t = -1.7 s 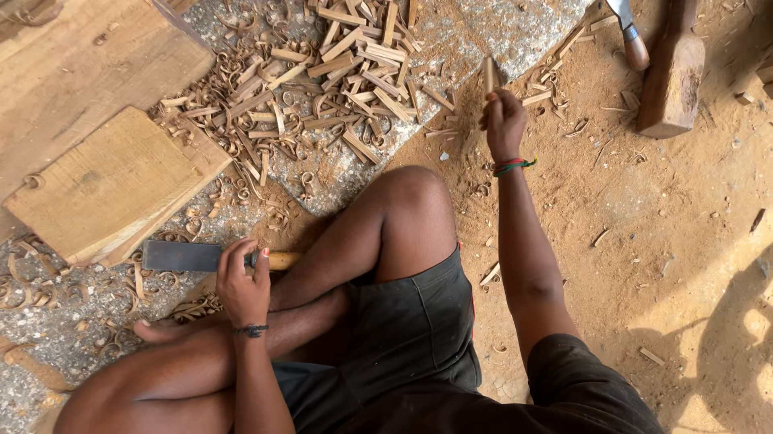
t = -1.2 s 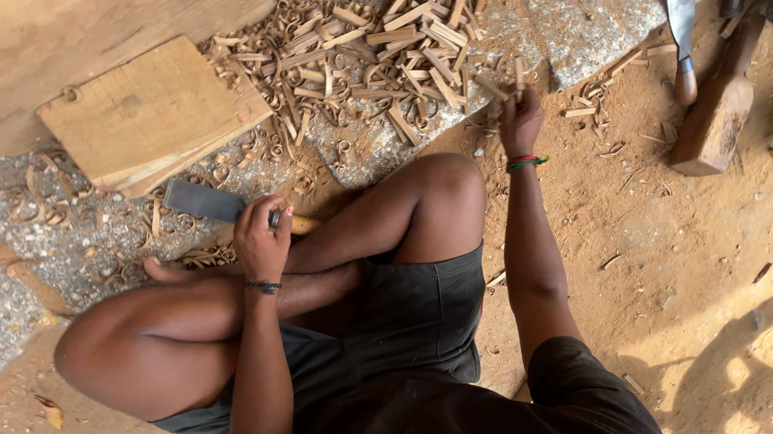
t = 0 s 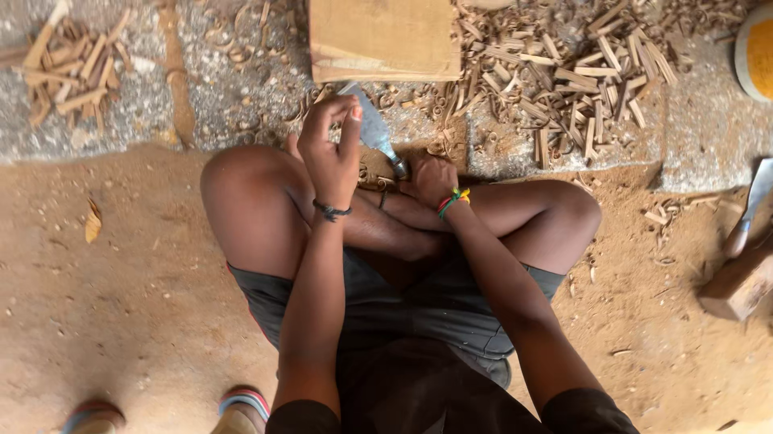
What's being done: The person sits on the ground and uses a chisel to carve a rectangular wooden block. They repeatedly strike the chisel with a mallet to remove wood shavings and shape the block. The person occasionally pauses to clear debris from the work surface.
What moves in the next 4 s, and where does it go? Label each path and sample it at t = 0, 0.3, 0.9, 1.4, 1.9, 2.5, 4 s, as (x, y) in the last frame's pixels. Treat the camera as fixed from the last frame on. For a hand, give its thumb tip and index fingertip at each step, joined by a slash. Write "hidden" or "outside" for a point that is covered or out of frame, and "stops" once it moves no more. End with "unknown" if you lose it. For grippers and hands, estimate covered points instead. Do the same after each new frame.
wide chisel with yellow wooden handle: (386, 147) (372, 159) (376, 96) (372, 85) (374, 97) (381, 101) (442, 82)
thin wooden strip: (542, 147) (542, 147) (542, 147) (542, 147) (542, 147) (553, 136) outside
left hand: (353, 111)/(352, 103) (304, 134)/(310, 126) (519, 122)/(522, 112) (546, 126)/(560, 125) (558, 116)/(556, 118) (539, 147)/(528, 141) (410, 9)/(389, 10)
right hand: (399, 187)/(415, 167) (405, 181)/(409, 154) (391, 166)/(398, 139) (406, 145)/(397, 133) (398, 152)/(390, 141) (393, 144)/(397, 131) (449, 127)/(444, 133)

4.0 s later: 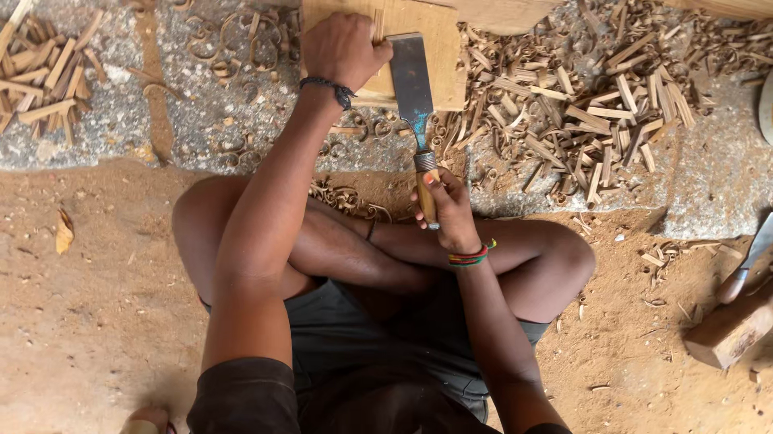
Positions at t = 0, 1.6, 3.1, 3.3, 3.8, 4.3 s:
wide chisel with yellow wooden handle: (419, 128) (430, 136) (417, 149) stops
thin wooden strip: (378, 25) (388, 49) stops
left hand: (387, 42)/(364, 41) (399, 66)/(372, 12) (460, 158)/(430, 159) stops
right hand: (425, 176)/(420, 179) (433, 194)/(450, 163) (438, 203)/(435, 179) stops

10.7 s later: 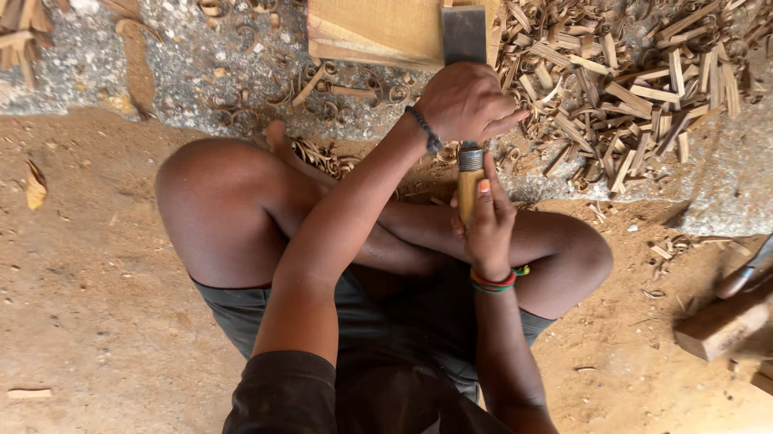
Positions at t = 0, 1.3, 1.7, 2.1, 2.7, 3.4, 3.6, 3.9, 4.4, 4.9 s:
wide chisel with yellow wooden handle: (469, 117) (460, 118) (494, 108) (456, 119) (478, 121) (477, 101) (485, 76) (488, 92) (513, 124) (487, 148)
left hand: (522, 117)/(486, 119) (510, 130)/(472, 126) (542, 106)/(514, 109) (504, 126)/(467, 123) (522, 112)/(491, 116) (525, 103)/(488, 102) (525, 95)/(491, 94) (546, 91)/(505, 88) (569, 136)/(528, 126) (540, 155)/(502, 149)
right hand: (485, 181)/(487, 153) (458, 187)/(467, 157) (513, 178)/(510, 150) (451, 189)/(462, 158) (480, 183)/(486, 152) (472, 166)/(484, 135) (480, 148)/(488, 119) (487, 159)/(495, 126) (514, 204)/(519, 165) (493, 218)/(500, 181)

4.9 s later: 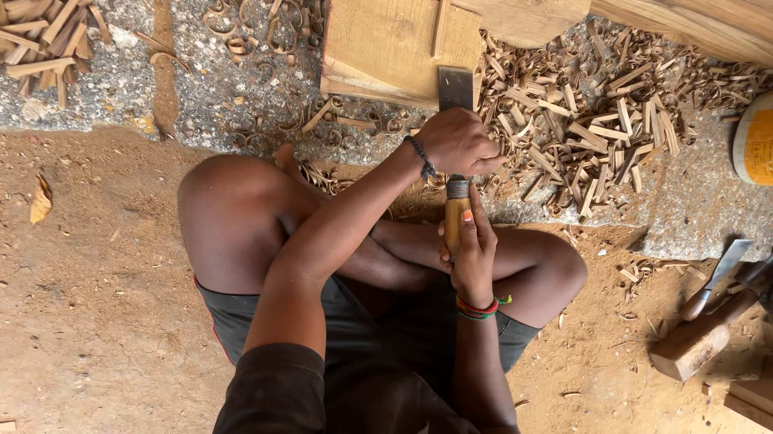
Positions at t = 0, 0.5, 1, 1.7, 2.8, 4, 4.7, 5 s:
wide chisel with yellow wooden handle: (458, 157) (455, 148) (448, 141) (447, 126) (542, 135) (488, 156) (448, 153) (446, 152)
left hand: (502, 162)/(471, 160) (500, 148)/(468, 150) (493, 138)/(459, 141) (491, 120)/(461, 123) (458, 104)/(455, 91) (442, 65)/(438, 7) (501, 171)/(469, 160) (497, 164)/(462, 154)
right hand: (468, 211)/(471, 183) (468, 200)/(470, 173) (457, 191)/(460, 167) (453, 174)/(459, 151) (529, 198)/(530, 168) (486, 209)/(496, 184) (457, 209)/(463, 181) (452, 208)/(459, 179)

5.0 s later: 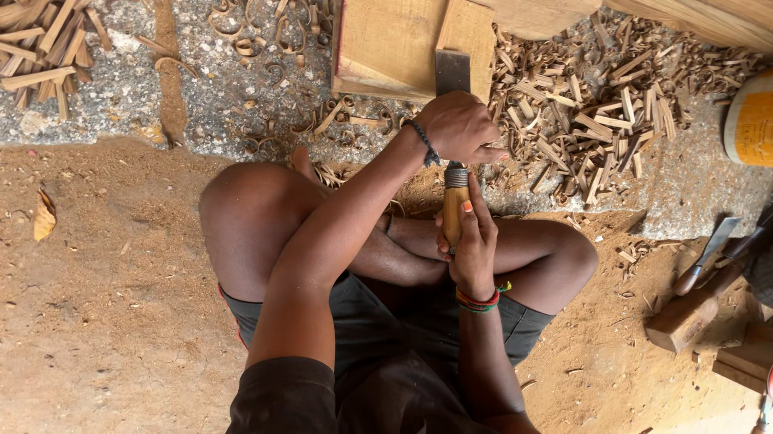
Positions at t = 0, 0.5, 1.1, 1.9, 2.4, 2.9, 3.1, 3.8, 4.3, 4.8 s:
wide chisel with yellow wooden handle: (455, 146) (451, 143) (450, 123) (503, 104) (510, 172) (493, 158) (489, 156) (471, 152) (470, 154) (464, 149)
thin wooden strip: (444, 24) (444, 24) (444, 24) (444, 24) (452, 32) (458, 31) (458, 32) stops
left hand: (505, 156)/(469, 148) (498, 152)/(465, 142) (499, 138)/(462, 121) (519, 110)/(527, 89) (446, 64)/outside (453, 60)/outside (483, 79)/(482, 3) (520, 169)/(487, 159) (520, 163)/(489, 157) (516, 153)/(492, 148)
right hand: (468, 204)/(471, 174) (454, 199)/(462, 171) (449, 175)/(459, 150) (510, 168)/(509, 139) (509, 223)/(516, 197) (495, 214)/(502, 186) (505, 213)/(496, 189) (484, 209)/(486, 178) (482, 209)/(483, 179) (470, 204)/(477, 176)

